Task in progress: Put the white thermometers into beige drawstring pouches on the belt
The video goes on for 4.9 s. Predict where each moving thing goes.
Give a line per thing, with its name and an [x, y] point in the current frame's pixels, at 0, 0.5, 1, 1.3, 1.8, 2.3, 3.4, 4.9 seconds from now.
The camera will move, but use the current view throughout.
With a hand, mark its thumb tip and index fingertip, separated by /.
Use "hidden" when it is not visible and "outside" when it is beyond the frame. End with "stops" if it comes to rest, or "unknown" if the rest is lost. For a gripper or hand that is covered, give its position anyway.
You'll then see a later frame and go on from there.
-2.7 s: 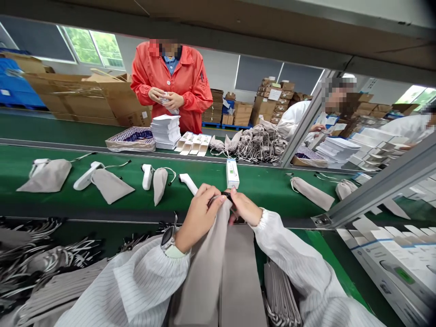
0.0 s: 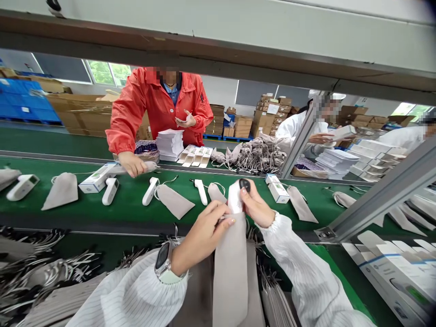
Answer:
beige drawstring pouch: [230, 268] [224, 237] [255, 203] [262, 194] [268, 193] stops
white thermometer: [201, 191] [201, 191] [201, 191] [201, 191] [231, 191] [244, 193] hidden hidden
beige drawstring pouch: hidden [238, 287] [238, 287] [238, 287] [238, 287] [241, 268] [229, 208] [329, 203]
white thermometer: [150, 191] [150, 191] [150, 191] [150, 191] [150, 191] [150, 191] [150, 191] [244, 198]
beige drawstring pouch: hidden hidden hidden hidden hidden hidden [243, 294] [240, 281]
left hand: [231, 217]/[233, 223] [227, 226]/[220, 240] [252, 259]/[257, 250] [227, 255]/[239, 253] [239, 243]/[235, 248] [237, 228]/[238, 236] [245, 237]/[252, 242] [240, 229]/[235, 237]

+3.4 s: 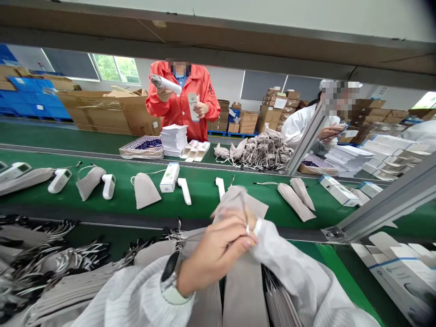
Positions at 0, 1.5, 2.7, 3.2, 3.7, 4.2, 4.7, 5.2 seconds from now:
beige drawstring pouch: [232, 204] [339, 203] [339, 203] [339, 203] hidden hidden hidden hidden
white thermometer: [220, 187] [247, 194] hidden hidden hidden hidden hidden hidden
beige drawstring pouch: [243, 292] [241, 279] [225, 267] [277, 210] [277, 210] [277, 210] [277, 210] hidden
white thermometer: [185, 191] [185, 191] [185, 191] [185, 191] [270, 178] [241, 215] hidden hidden
beige drawstring pouch: hidden hidden [244, 296] [244, 296] [244, 296] [230, 271] [237, 256] [275, 203]
left hand: [247, 235]/[254, 240] [242, 226]/[237, 234] [247, 231]/[253, 248] [240, 242]/[239, 236] [240, 237]/[237, 242] [238, 220]/[238, 224] [240, 238]/[227, 252] [261, 265]/[264, 262]

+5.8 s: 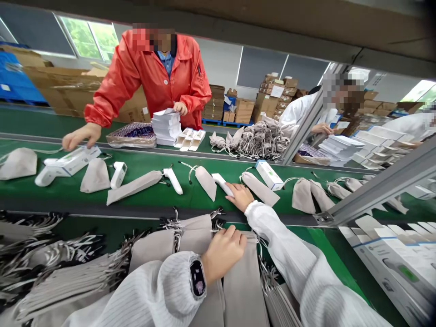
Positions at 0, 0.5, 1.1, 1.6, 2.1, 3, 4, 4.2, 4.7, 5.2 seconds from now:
white thermometer: [222, 184] [271, 152] [290, 179] hidden hidden hidden hidden hidden hidden hidden
beige drawstring pouch: [243, 287] [246, 269] [252, 265] [234, 235] [288, 177] [313, 190] stops
white thermometer: [173, 180] [173, 180] [173, 180] [173, 180] [173, 180] [270, 185] hidden hidden hidden hidden
beige drawstring pouch: hidden hidden hidden [249, 285] [249, 285] hidden [225, 250] [245, 248] [273, 195] [283, 193]
white thermometer: [119, 174] [119, 174] [119, 174] [119, 174] [119, 174] [119, 174] [119, 174] [119, 174] [119, 174] [223, 177]
left hand: [235, 243]/[239, 247] [246, 234]/[241, 234] [242, 215]/[241, 223] [238, 213]/[232, 232] [259, 254]/[262, 236] unknown
right hand: [228, 197]/[226, 184] [253, 180]/[251, 173] [271, 168]/[263, 166] [269, 175]/[258, 177] [280, 172]/[289, 167] [259, 184]/[268, 172] [257, 191]/[250, 201] [268, 184]/[259, 194] [275, 176]/[289, 170] [224, 184]/[226, 175]

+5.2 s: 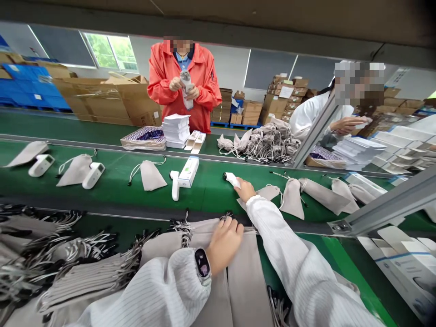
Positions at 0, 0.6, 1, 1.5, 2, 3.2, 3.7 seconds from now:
white thermometer: [232, 180] [261, 221] hidden hidden hidden hidden hidden
beige drawstring pouch: [247, 282] [253, 294] [258, 293] [265, 287] [284, 251] [340, 199] [340, 199]
white thermometer: [174, 184] [174, 184] [174, 184] [174, 184] [174, 184] [242, 177] [270, 204]
left hand: [241, 235]/[241, 238] [246, 253]/[246, 257] [253, 241]/[250, 250] [254, 229]/[257, 235] [251, 229]/[240, 251] [242, 234]/[240, 239] [255, 248]/[250, 255]
right hand: [232, 187]/[235, 177] [253, 218]/[254, 214] [264, 213]/[268, 208] [279, 197]/[280, 186] [279, 186]/[277, 198] [244, 190]/[241, 186] [273, 186]/[280, 180]

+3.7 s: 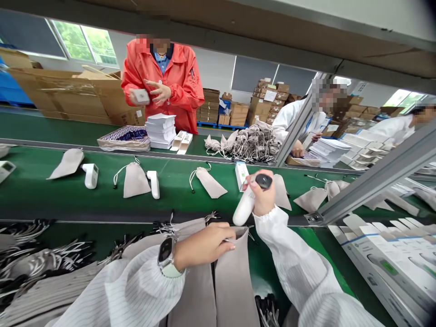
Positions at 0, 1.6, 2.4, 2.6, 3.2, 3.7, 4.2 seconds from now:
beige drawstring pouch: [235, 280] [213, 260] [271, 198] stops
white thermometer: [154, 183] [154, 183] [206, 184] [209, 176] [245, 195] hidden hidden
beige drawstring pouch: hidden [226, 285] [226, 285] [226, 285] [230, 271] [195, 274] [218, 239]
left hand: [236, 243]/[232, 249] [217, 212]/[221, 237] [225, 241]/[226, 238] [228, 238]/[224, 239] [232, 229]/[234, 235] [213, 201]/[212, 205] [212, 199]/[210, 221]

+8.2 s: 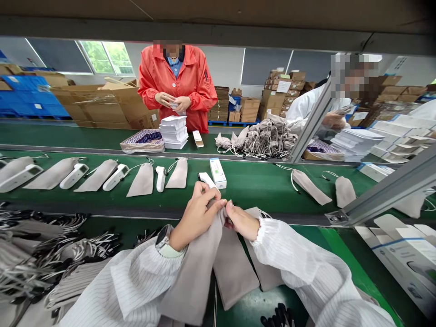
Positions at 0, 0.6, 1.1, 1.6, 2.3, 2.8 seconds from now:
beige drawstring pouch: [196, 268] [241, 211] [274, 185] stops
white thermometer: [206, 181] [206, 181] [224, 181] [236, 182] [239, 189] hidden
beige drawstring pouch: [234, 268] [234, 268] [228, 269] [232, 273] [232, 269] [222, 248]
left hand: [223, 198]/[220, 202] [229, 209]/[229, 207] [220, 222]/[225, 220] [219, 235]/[222, 237] [229, 223]/[227, 229] [219, 209]/[211, 222]
right hand: [223, 201]/[228, 224] [234, 199]/[232, 186] [231, 187]/[230, 178] [237, 181]/[243, 164] [242, 180]/[250, 162] [244, 185]/[238, 195]

